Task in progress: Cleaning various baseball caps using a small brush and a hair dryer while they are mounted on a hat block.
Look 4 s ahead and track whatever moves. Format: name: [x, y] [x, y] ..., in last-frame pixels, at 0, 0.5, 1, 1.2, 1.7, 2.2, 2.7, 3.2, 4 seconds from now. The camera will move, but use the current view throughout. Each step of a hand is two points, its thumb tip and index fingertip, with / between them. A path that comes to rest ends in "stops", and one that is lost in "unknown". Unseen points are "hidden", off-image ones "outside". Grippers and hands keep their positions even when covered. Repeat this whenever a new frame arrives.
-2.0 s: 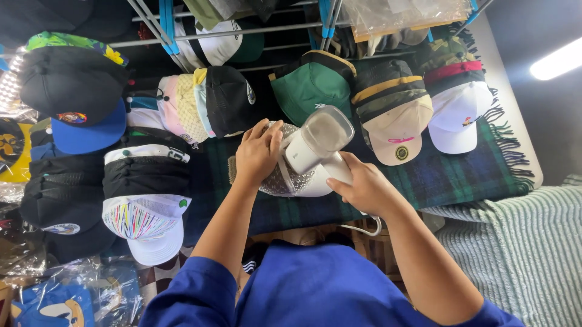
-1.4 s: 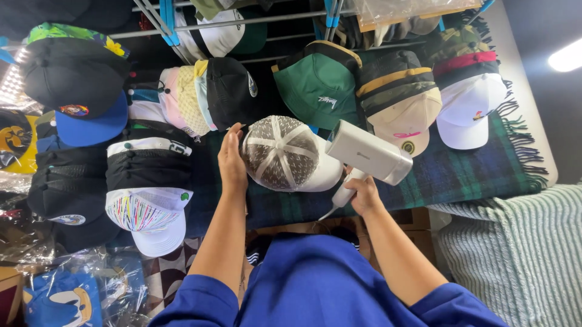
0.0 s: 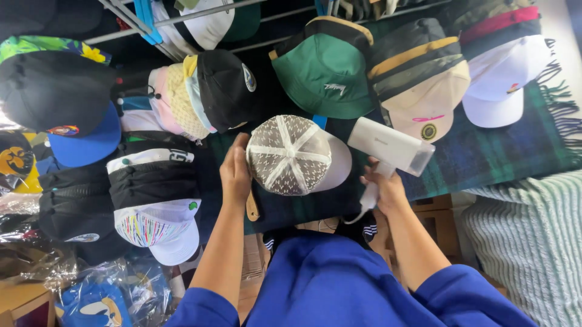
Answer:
white mesh baseball cap: [296, 157] [305, 161] [311, 161] [310, 161] [309, 160] [305, 166] [298, 168] [293, 167] [294, 162]
white hair dryer: [389, 150] [367, 174] [363, 118] [356, 105] [351, 98] [368, 146] [345, 213] [345, 211] [369, 164]
left hand: [237, 150]/[245, 135] [288, 138]/[276, 116] [291, 140]/[280, 115] [292, 141]/[280, 116] [291, 137]/[279, 113] [297, 144]/[294, 124] [292, 156]/[288, 132] [290, 160]/[287, 135] [292, 161]/[288, 135]
right hand: [363, 175]/[369, 162] [348, 201]/[352, 202] [364, 152]/[368, 152] [364, 139]/[367, 138] [363, 132]/[367, 131] [362, 179]/[370, 183] [321, 225]/[319, 235] [320, 226]/[321, 233] [354, 194]/[359, 192]

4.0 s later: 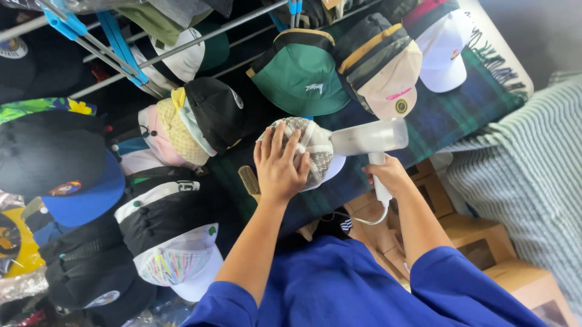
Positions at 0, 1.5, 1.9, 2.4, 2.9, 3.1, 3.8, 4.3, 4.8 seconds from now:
white mesh baseball cap: [309, 153] [293, 162] [298, 160] [293, 163] [292, 168] [297, 165] [300, 167] [297, 169] [300, 163]
white hair dryer: [370, 140] [368, 130] [363, 130] [358, 165] stops
small wooden brush: [249, 182] [249, 182] [249, 182] [250, 190] [257, 207] [259, 217] [366, 202] [263, 237] [278, 200]
left hand: [307, 152]/[298, 130] [325, 189]/[320, 189] [296, 197]/[291, 198] [272, 212]/[253, 206] [270, 225]/[262, 225] [274, 231]/[262, 223] [359, 220]/[361, 203] [286, 243]/[264, 243] [303, 202]/[275, 197]
right hand: [365, 170]/[368, 168] [356, 149]/[369, 156] [355, 149]/[365, 163] [322, 135]/[321, 119] [278, 144]/[268, 132] [279, 125]/[272, 118] [271, 136]/[265, 129] stops

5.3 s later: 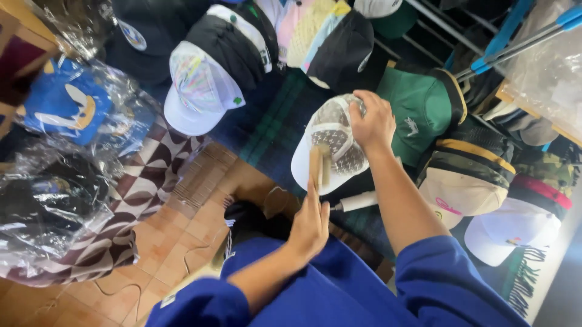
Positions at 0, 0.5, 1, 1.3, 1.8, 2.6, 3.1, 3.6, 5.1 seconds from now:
white mesh baseball cap: [335, 144] [331, 141] [341, 145] [340, 139] [340, 144] [327, 153] [329, 123] [333, 124] [336, 140]
small wooden brush: [318, 171] [327, 159] [340, 134] [358, 139] [309, 119] [423, 143] hidden hidden [357, 176]
left hand: [325, 207]/[311, 181] [324, 196]/[319, 169] [318, 159]/[322, 134] [329, 170]/[346, 144] [294, 132]/[300, 125] [392, 130]/[381, 126] [396, 152]/[389, 153] [372, 172]/[368, 174] [313, 187]/[337, 182]
right hand: [353, 104]/[355, 95] [354, 103]/[354, 95] [370, 96]/[359, 92] [399, 102]/[378, 96] [361, 165]/[383, 157] [318, 186]/[316, 195] [321, 184]/[318, 191] stops

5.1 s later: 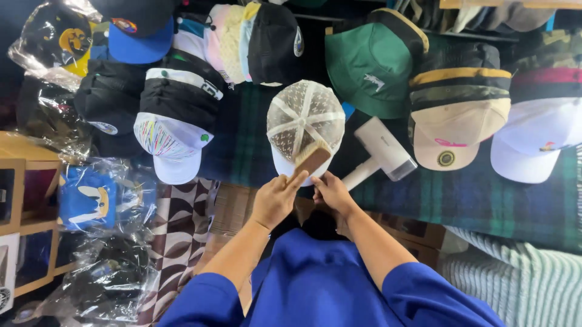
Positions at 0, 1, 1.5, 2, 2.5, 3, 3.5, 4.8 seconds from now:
white mesh baseball cap: [305, 127] [308, 131] [311, 130] [313, 125] [313, 134] [305, 135] [311, 140] [302, 133]
small wooden brush: [311, 161] [258, 166] [266, 165] [281, 125] [300, 76] [281, 121] [244, 134] [241, 120]
left hand: [289, 184]/[306, 171] [268, 193]/[253, 173] [279, 178]/[260, 158] [300, 157]/[283, 125] [308, 104]/[307, 74] [266, 160]/[275, 129] [243, 140]/[249, 140] [267, 129]/[269, 113]
right hand: [313, 177]/[314, 184] [313, 178]/[315, 182] [314, 179]/[316, 183] [313, 179]/[316, 183] [310, 177]/[312, 182] [310, 179]/[311, 185] [312, 179]/[314, 180] [342, 134]/[348, 123]

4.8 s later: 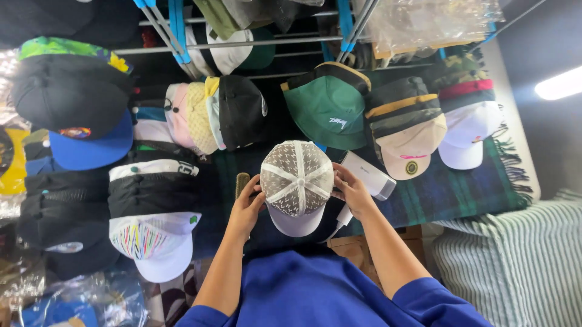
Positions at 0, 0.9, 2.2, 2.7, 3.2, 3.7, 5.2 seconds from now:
white mesh baseball cap: [296, 186] [317, 197] [300, 213] [301, 210] [305, 203] [305, 196] [294, 228]
left hand: [264, 193]/[259, 176] [282, 206]/[270, 180] [270, 201]/[269, 198] [266, 192]/[262, 193] [318, 199]/[262, 190] [304, 190]/[259, 187] [253, 197]/[287, 206]
right hand: [333, 176]/[332, 164] [339, 187]/[339, 158] [338, 183]/[337, 179] [338, 181]/[333, 185] [341, 183]/[338, 179] [327, 175]/[334, 157] [369, 191]/[346, 185]

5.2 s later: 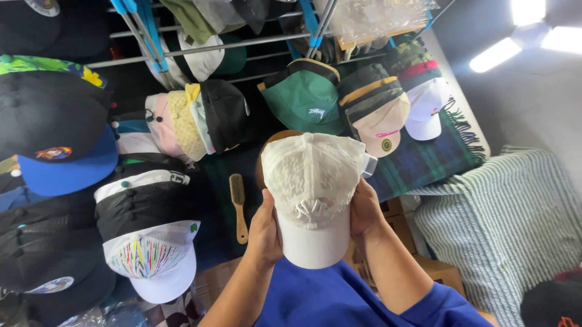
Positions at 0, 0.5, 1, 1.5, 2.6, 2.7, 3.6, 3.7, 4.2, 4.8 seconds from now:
white mesh baseball cap: [312, 195] [349, 176] [435, 147] [448, 128] [426, 110] stops
beige cap with pink logo: [383, 127] [383, 127] [383, 127] [383, 127] [383, 127] [383, 127] [395, 123] [400, 123] [366, 163] [312, 181]
left hand: [266, 176]/[298, 181] [314, 159]/[325, 174] [407, 129]/[413, 145] [437, 111]/[424, 120] [429, 115]/[407, 122] [424, 123]/[404, 129] [399, 135]/[371, 133] [389, 134]/[366, 130] [337, 147]/[332, 135] [273, 165]/[270, 151]
right hand: [364, 158]/[342, 158] [430, 157]/[416, 141] [484, 144]/[473, 138] [460, 141]/[457, 134] [438, 127]/[438, 121] [448, 132]/[447, 126] [414, 138]/[412, 124] [421, 136]/[415, 120] [387, 147]/[371, 134] [330, 180]/[316, 165]

